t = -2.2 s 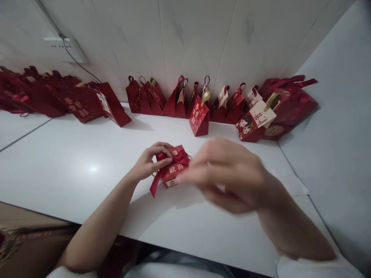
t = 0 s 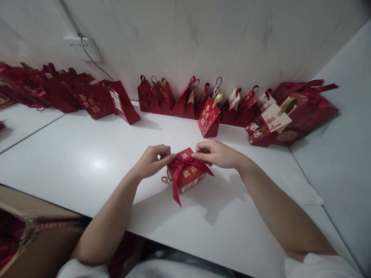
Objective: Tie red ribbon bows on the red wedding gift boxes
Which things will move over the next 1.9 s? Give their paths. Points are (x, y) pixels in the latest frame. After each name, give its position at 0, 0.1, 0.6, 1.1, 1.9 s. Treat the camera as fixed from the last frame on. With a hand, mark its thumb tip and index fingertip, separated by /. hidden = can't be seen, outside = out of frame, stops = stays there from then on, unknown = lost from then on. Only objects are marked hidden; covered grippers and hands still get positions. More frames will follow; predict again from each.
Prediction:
red gift box with ribbon bow: (186, 171) (186, 168) (185, 170) (185, 170) (179, 160)
left hand: (176, 155)/(163, 163) (174, 151)/(164, 159) (173, 149)/(165, 161) (176, 155)/(167, 163) (170, 146)/(166, 144)
right hand: (192, 156)/(202, 160) (192, 154)/(201, 159) (192, 156)/(204, 162) (193, 158)/(206, 163) (193, 147)/(199, 155)

